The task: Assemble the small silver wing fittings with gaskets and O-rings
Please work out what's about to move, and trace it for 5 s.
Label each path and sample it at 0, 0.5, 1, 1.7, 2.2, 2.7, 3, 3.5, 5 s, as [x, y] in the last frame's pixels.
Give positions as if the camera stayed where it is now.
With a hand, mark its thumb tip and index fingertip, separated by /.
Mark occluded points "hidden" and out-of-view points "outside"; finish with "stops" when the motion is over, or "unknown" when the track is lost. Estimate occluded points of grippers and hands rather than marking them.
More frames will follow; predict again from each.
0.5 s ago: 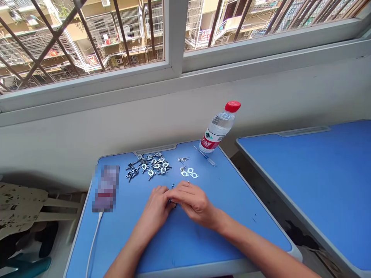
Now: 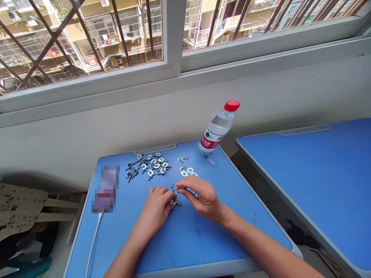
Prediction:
left hand: [171, 202]/[176, 203] [170, 203]/[174, 203] [170, 203]/[173, 204] [170, 202]/[173, 204] [171, 203]/[173, 205] [170, 203]/[175, 203] [170, 202]/[174, 203] [168, 201]/[174, 197] [169, 202]/[175, 192]
right hand: [180, 189]/[174, 189] [179, 193]/[175, 196] [180, 194]/[170, 199] [177, 192]/[171, 192] [178, 192]/[174, 196] [181, 192]/[168, 187] [178, 191]/[175, 196] [179, 191]/[170, 190] [176, 188]/[174, 191]

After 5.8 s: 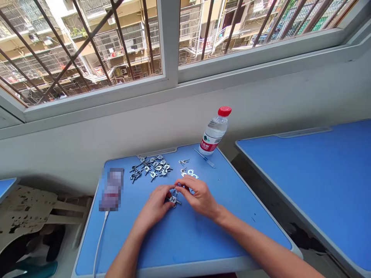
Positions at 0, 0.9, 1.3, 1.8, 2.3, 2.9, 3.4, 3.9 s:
left hand: [170, 203]/[177, 190] [172, 203]/[177, 196] [171, 203]/[178, 195] [172, 202]/[177, 199] [171, 203]/[175, 198] [172, 202]/[175, 202] [172, 203]/[175, 201] [168, 203]/[177, 196]
right hand: [178, 186]/[175, 189] [175, 192]/[170, 194] [174, 195]/[165, 194] [173, 189]/[170, 196] [174, 191]/[164, 186] [173, 192]/[168, 192] [174, 194]/[162, 193] [176, 192]/[165, 189]

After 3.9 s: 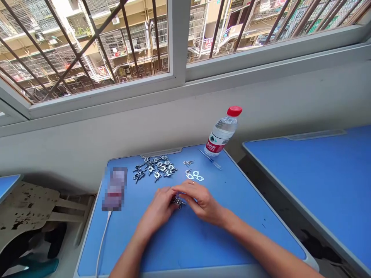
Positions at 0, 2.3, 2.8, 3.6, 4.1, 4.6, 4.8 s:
left hand: [173, 204]/[181, 197] [177, 200]/[182, 203] [176, 200]/[178, 205] [177, 203]/[180, 205] [178, 202]/[180, 206] [177, 204]/[181, 206] [170, 200]/[174, 201]
right hand: [182, 194]/[171, 190] [176, 197]/[168, 193] [176, 198]/[169, 203] [177, 197]/[170, 199] [177, 197]/[171, 200] [180, 196]/[173, 198] [190, 189]/[185, 187]

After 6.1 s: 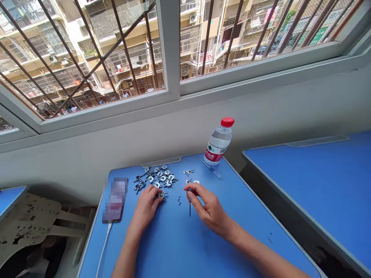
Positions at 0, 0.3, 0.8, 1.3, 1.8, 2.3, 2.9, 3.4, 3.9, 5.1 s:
silver wing fitting: [162, 196] [166, 209] [172, 215] [174, 215] [176, 214] [178, 214] [179, 217] [176, 218] stops
left hand: [160, 197]/[163, 196] [164, 211]/[167, 210] [171, 219]/[175, 200] [170, 218]/[177, 195] [170, 216]/[179, 202] [171, 216]/[173, 215] [173, 213]/[171, 222] [169, 215]/[167, 224] [169, 215]/[167, 224] [174, 220]/[178, 220]
right hand: [190, 193]/[184, 192] [186, 198]/[180, 203] [183, 218]/[176, 214] [182, 221]/[170, 210] [181, 225]/[171, 208] [182, 223]/[175, 212] [185, 220]/[178, 214] [181, 220]/[179, 214] [181, 222]/[181, 216] [187, 209]/[179, 217]

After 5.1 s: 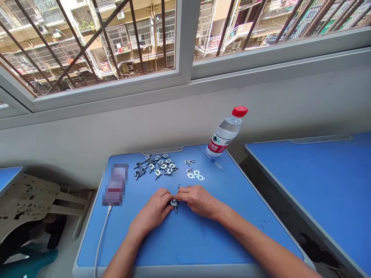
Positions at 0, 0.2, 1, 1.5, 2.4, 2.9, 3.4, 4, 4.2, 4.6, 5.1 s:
left hand: [173, 205]/[177, 205] [172, 205]/[176, 205] [174, 204]/[172, 204] [168, 200]/[173, 194] [170, 197]/[169, 205] [169, 198]/[169, 200] [170, 198]/[166, 205] [172, 205]/[171, 210] [171, 204]/[171, 211] [174, 206]/[175, 205] [171, 202]/[174, 206]
right hand: [186, 195]/[177, 202] [184, 193]/[177, 200] [179, 204]/[182, 205] [182, 198]/[183, 200] [190, 199]/[184, 203] [181, 199]/[182, 202] [182, 201]/[183, 205] [183, 203]/[181, 197] [181, 202]/[178, 197] [185, 200]/[177, 202] [180, 203]/[178, 196]

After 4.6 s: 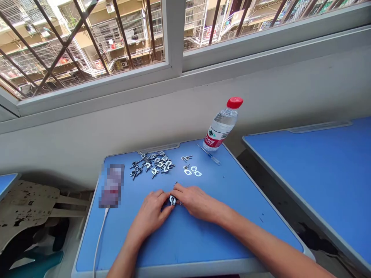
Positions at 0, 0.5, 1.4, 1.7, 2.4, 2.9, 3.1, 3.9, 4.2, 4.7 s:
left hand: [171, 204]/[172, 204] [168, 201]/[171, 204] [167, 201]/[168, 208] [167, 202]/[171, 200] [169, 205]/[169, 207] [170, 205]/[170, 211] [173, 210]/[169, 209] [177, 213]/[169, 209] [170, 207]/[169, 209] [173, 207]/[169, 208]
right hand: [183, 198]/[174, 200] [178, 201]/[175, 194] [179, 200]/[173, 199] [177, 201]/[170, 193] [176, 208]/[175, 201] [180, 207]/[175, 202] [181, 202]/[173, 202] [180, 200]/[177, 201] stops

